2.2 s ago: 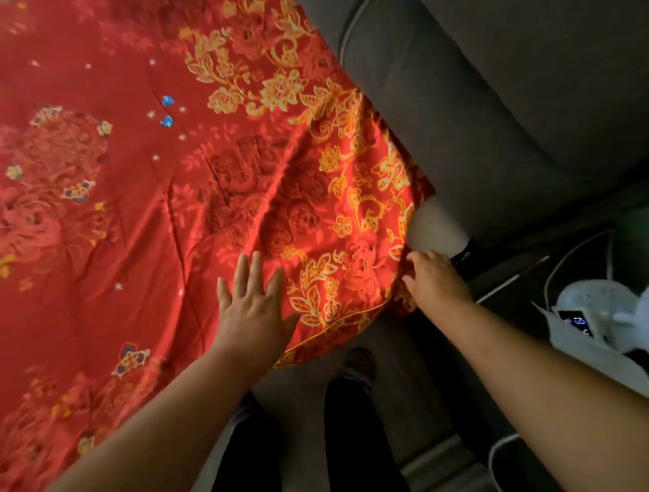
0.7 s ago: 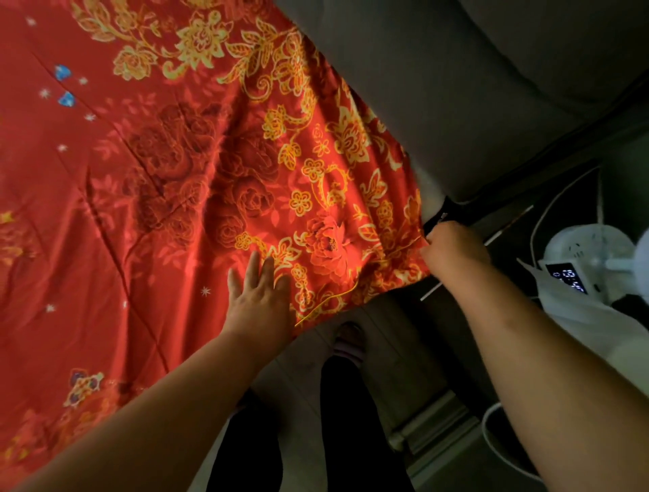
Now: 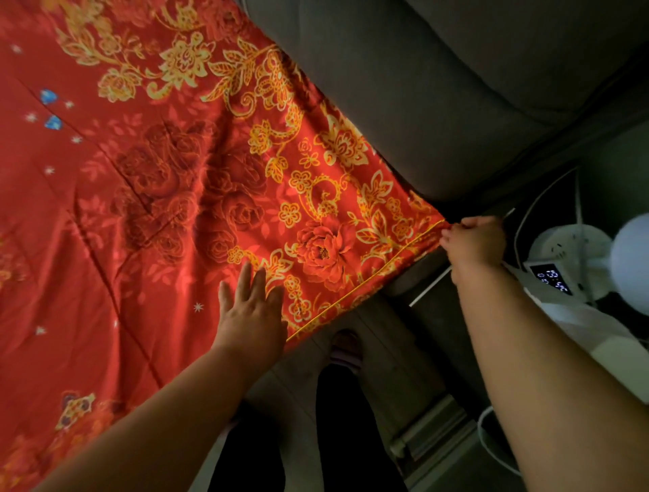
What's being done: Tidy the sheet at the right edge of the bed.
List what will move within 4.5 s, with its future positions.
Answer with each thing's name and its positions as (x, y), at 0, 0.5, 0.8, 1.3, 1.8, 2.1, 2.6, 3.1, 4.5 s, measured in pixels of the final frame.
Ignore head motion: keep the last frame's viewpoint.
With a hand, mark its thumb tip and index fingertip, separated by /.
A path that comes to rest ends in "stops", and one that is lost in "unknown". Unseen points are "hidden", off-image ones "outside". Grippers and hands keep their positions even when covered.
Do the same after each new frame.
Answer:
red floral bed sheet: (172, 193) (166, 197) (162, 203) (132, 209) (122, 211) (133, 206) (109, 209) (130, 217) (221, 156)
left hand: (288, 315)/(283, 276) (285, 315)/(278, 276) (274, 321)/(268, 282) (253, 333)/(244, 296) (232, 327)/(220, 291) (239, 319)/(229, 283) (214, 324)/(202, 286) (218, 333)/(209, 293) (357, 188)/(359, 182)
right hand: (455, 228)/(463, 217) (393, 252)/(391, 243) (382, 257)/(375, 249) (373, 240)/(372, 213) (348, 234)/(387, 199) (365, 232)/(412, 199) (333, 241)/(366, 203) (404, 226)/(413, 213) (399, 229)/(402, 212)

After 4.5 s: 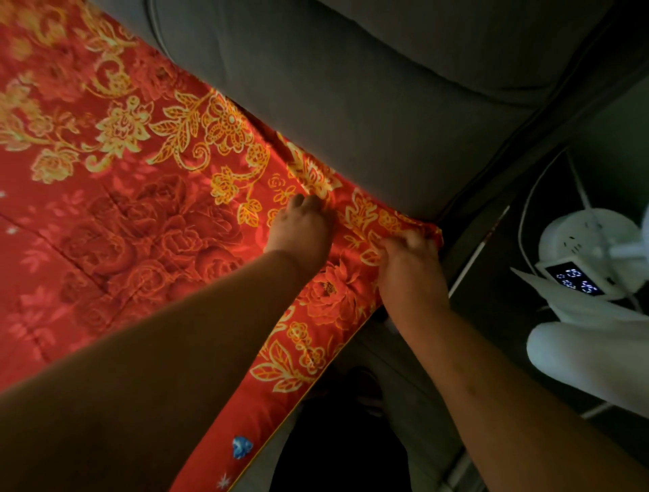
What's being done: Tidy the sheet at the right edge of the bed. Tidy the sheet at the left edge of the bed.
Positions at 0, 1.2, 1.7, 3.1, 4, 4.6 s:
red floral bed sheet: (162, 218) (166, 202) (122, 239) (122, 239) hidden outside
left hand: (328, 220)/(330, 212) (360, 238)/(361, 192) (210, 328)/(191, 285) outside unknown
right hand: (384, 257)/(384, 237) (359, 269)/(405, 231) (325, 339)/(323, 287) outside unknown

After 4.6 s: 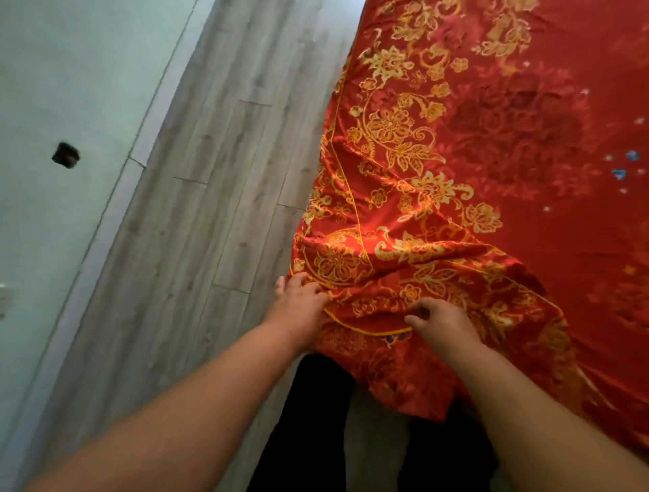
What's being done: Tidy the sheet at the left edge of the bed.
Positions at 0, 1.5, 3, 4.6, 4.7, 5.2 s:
red floral bed sheet: (487, 193) (376, 257) (377, 261) (376, 222) (380, 205) (413, 181)
left hand: (328, 308)/(333, 293) (220, 307)/(229, 306) (280, 288)/(288, 283) (269, 232)/(271, 233) (266, 214)/(268, 216) (297, 158)/(298, 163)
right hand: (405, 313)/(409, 307) (273, 349)/(281, 345) (279, 343)/(293, 336) (286, 295)/(294, 299) (282, 279)/(287, 283) (304, 185)/(324, 184)

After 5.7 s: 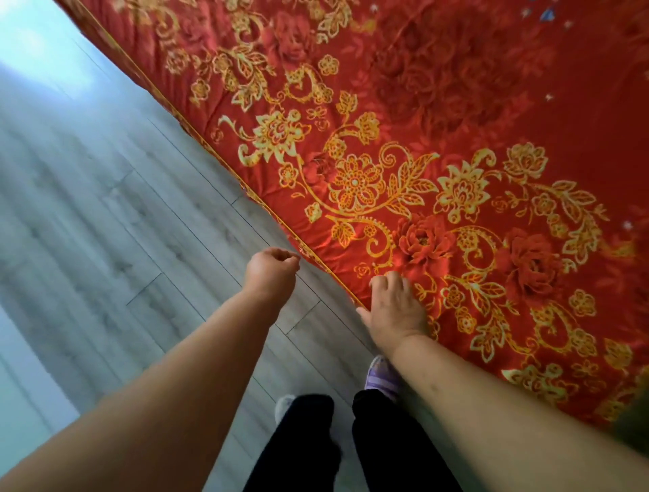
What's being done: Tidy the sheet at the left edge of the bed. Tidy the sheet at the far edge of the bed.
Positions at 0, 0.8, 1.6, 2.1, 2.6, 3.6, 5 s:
red floral bed sheet: (436, 152) (386, 136) (400, 50) (400, 50) (400, 50) outside outside
left hand: (293, 255)/(301, 257) (260, 245)/(288, 235) outside/(7, 33) outside outside outside outside
right hand: (357, 308)/(374, 285) (331, 289)/(342, 272) (115, 48)/(128, 51) outside outside outside outside

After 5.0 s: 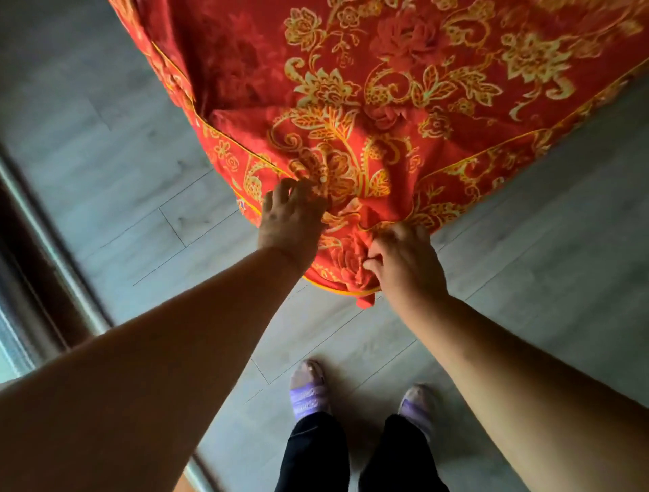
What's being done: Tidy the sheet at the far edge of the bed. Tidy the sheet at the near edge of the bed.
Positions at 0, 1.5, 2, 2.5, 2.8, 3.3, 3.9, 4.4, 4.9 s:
red floral bed sheet: (365, 101) (358, 98) (347, 61) outside outside outside outside outside outside
left hand: (319, 227)/(320, 202) (273, 216)/(277, 224) unknown
right hand: (364, 266)/(375, 255) (357, 291)/(357, 276) (349, 279)/(358, 272) (260, 207)/(267, 202) (188, 128)/(196, 127) outside outside outside outside

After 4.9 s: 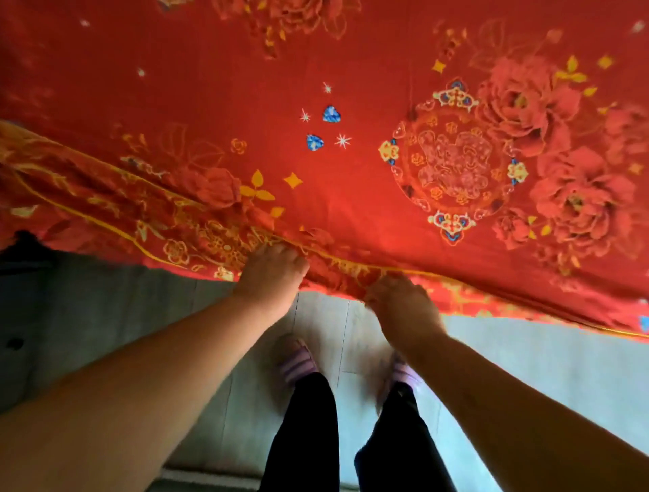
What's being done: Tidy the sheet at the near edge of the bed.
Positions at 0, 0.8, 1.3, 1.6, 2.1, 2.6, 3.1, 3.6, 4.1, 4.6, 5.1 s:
red floral bed sheet: (345, 147) (229, 108) outside outside outside outside outside outside outside outside outside
left hand: (288, 277)/(297, 271) (206, 276)/(214, 261) outside outside outside outside outside outside outside outside outside
right hand: (373, 303)/(364, 300) (286, 285)/(286, 273) (101, 237)/(100, 232) outside outside outside outside outside outside outside outside

